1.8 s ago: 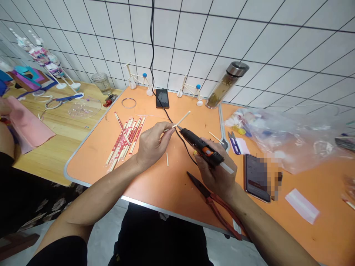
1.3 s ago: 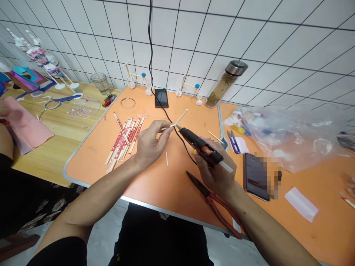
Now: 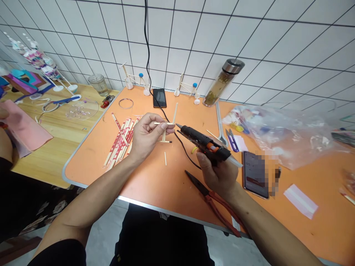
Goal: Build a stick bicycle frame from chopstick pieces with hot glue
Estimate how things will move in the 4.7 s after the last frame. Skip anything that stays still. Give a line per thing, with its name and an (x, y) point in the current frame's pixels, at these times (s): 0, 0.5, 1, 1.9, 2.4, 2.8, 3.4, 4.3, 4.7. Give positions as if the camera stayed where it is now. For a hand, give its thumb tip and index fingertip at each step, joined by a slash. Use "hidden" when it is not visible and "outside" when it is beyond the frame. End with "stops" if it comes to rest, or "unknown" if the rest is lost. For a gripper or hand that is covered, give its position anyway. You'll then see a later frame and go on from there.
black hot glue gun: (205, 143) (206, 144) (206, 145) (208, 135) (214, 125) (209, 125) (205, 128) stops
glued chopstick bicycle frame: (166, 126) (167, 126) (167, 127) (168, 127) (168, 126) (172, 130) (173, 130) (180, 139) (180, 138)
left hand: (171, 122)/(162, 123) (172, 123)/(163, 124) (171, 123)/(163, 123) (171, 124)/(162, 123) (173, 124)/(163, 123) (177, 130)/(168, 128) (178, 131)/(169, 129) (186, 141)/(176, 135) (185, 140)/(177, 136)
right hand: (196, 154)/(195, 145) (197, 155)/(195, 150) (197, 155)/(196, 149) (201, 146)/(199, 141) (210, 127)/(216, 128) (205, 128)/(213, 125) (207, 137)/(205, 135) (189, 146)/(186, 142) (187, 147)/(183, 142)

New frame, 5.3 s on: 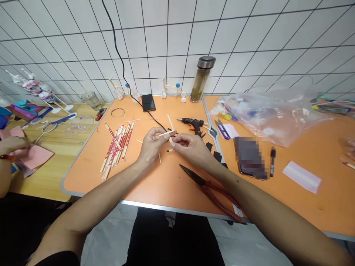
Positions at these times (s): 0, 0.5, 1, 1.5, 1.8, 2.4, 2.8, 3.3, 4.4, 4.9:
glued chopstick bicycle frame: (169, 134) (169, 136) (171, 140) (178, 140) (179, 139) (172, 155) (170, 154) (166, 150) (137, 124) (141, 126)
short chopstick piece: (160, 157) (160, 157) (160, 157) (160, 159) (155, 159) (155, 159) (155, 159) (155, 159) (156, 154) (162, 148)
left hand: (172, 134)/(164, 135) (174, 135)/(165, 136) (152, 118)/(153, 123) (162, 150)/(163, 150) (154, 144)/(156, 144) (159, 137)/(159, 137) (172, 158)/(171, 159) (167, 157)/(165, 157) (142, 117)/(137, 121) (146, 123)/(141, 125)
right hand: (170, 145)/(171, 147) (170, 143)/(172, 146) (173, 149)/(178, 151) (183, 150)/(187, 150) (182, 149)/(187, 149) (180, 161)/(185, 161) (177, 158)/(183, 156) (170, 154)/(176, 152) (166, 154)/(161, 152) (170, 152)/(167, 154)

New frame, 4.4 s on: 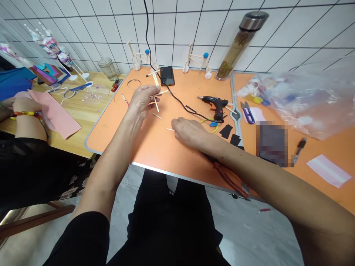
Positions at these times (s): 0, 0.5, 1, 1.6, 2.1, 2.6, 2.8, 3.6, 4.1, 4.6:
glued chopstick bicycle frame: (156, 94) (159, 97) (169, 105) (170, 106) (171, 109) stops
short chopstick piece: (170, 129) (177, 123) (181, 116) stops
left hand: (162, 87)/(155, 91) (165, 94)/(159, 97) (173, 103)/(169, 103) (173, 105)/(169, 105) (177, 107)/(170, 107) (177, 107)/(170, 105) (178, 107)/(169, 106) (178, 108)/(175, 105) (177, 108)/(174, 105) (180, 109)/(178, 106)
right hand: (180, 130)/(175, 129) (185, 128)/(181, 130) (182, 124)/(182, 122) (181, 123)/(182, 121) (183, 123)/(185, 121) (183, 125)/(184, 122) (183, 123)/(184, 122) (185, 125)/(184, 120) (183, 122)/(185, 120) (182, 119)/(183, 121)

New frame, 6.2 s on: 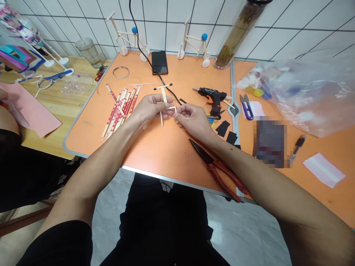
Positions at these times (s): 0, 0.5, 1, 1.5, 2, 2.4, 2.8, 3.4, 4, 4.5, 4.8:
short chopstick piece: (176, 110) (175, 110) (175, 110) (175, 110) (176, 110) (176, 110) (177, 111) (173, 128) (171, 122) (165, 132) (165, 131)
left hand: (174, 107)/(171, 103) (173, 107)/(172, 103) (174, 106)/(171, 102) (174, 106)/(171, 103) (173, 107)/(172, 103) (174, 107)/(171, 102) (171, 105)/(169, 100) (167, 102)/(167, 97) stops
right hand: (170, 113)/(176, 116) (170, 114)/(176, 116) (171, 114)/(176, 116) (170, 114)/(176, 116) (171, 115)/(176, 116) (169, 115)/(176, 116) (173, 115)/(177, 112) (178, 126)/(178, 129) (175, 125)/(175, 127) (170, 133)/(160, 133) (169, 132)/(161, 132)

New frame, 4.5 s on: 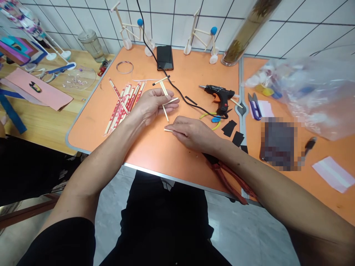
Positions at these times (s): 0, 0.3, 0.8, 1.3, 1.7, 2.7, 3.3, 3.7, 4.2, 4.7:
glued chopstick bicycle frame: (166, 99) (167, 99) (167, 100) (166, 97) (169, 103) (181, 101) (183, 98) (182, 97) (186, 99) (188, 97)
left hand: (173, 98)/(171, 95) (174, 99)/(172, 95) (174, 99)/(173, 96) (172, 98)/(172, 92) (176, 101)/(176, 99) (178, 98)/(175, 101) (184, 98)/(173, 104) (186, 98)/(174, 103) (188, 101)/(177, 104) (185, 99)/(179, 103)
right hand: (174, 131)/(164, 131) (174, 130)/(164, 130) (174, 129)/(166, 131) (176, 129)/(168, 131) (185, 109)/(182, 105) (189, 105)/(185, 107) (191, 103)/(187, 106) (188, 103)/(186, 102) (182, 102)/(187, 107) (184, 99)/(189, 105)

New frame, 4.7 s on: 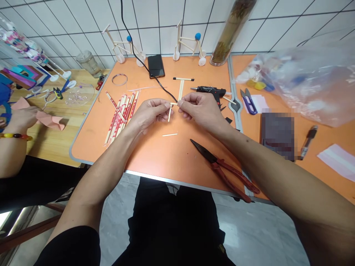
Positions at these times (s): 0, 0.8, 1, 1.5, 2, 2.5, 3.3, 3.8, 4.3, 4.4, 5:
glued chopstick bicycle frame: (179, 101) (178, 102) (177, 103) (177, 103) (178, 103) (178, 103) (174, 102) (175, 101) (171, 105) (169, 107) (157, 98)
left hand: (176, 104)/(171, 108) (178, 103)/(170, 108) (180, 104)/(170, 109) (179, 105)/(170, 110) (172, 99)/(170, 107) (172, 101)/(169, 107) (173, 94)/(169, 104) (172, 94)/(169, 102) (176, 99)/(169, 103) (177, 100)/(169, 106) (158, 83)/(157, 92)
right hand: (176, 104)/(181, 109) (175, 105)/(180, 110) (175, 106)/(180, 111) (174, 106)/(180, 111) (176, 105)/(180, 110) (176, 106)/(180, 110) (171, 101)/(177, 110) (174, 100)/(178, 107) (168, 106)/(176, 112) (168, 109)/(173, 112) (171, 96)/(174, 106)

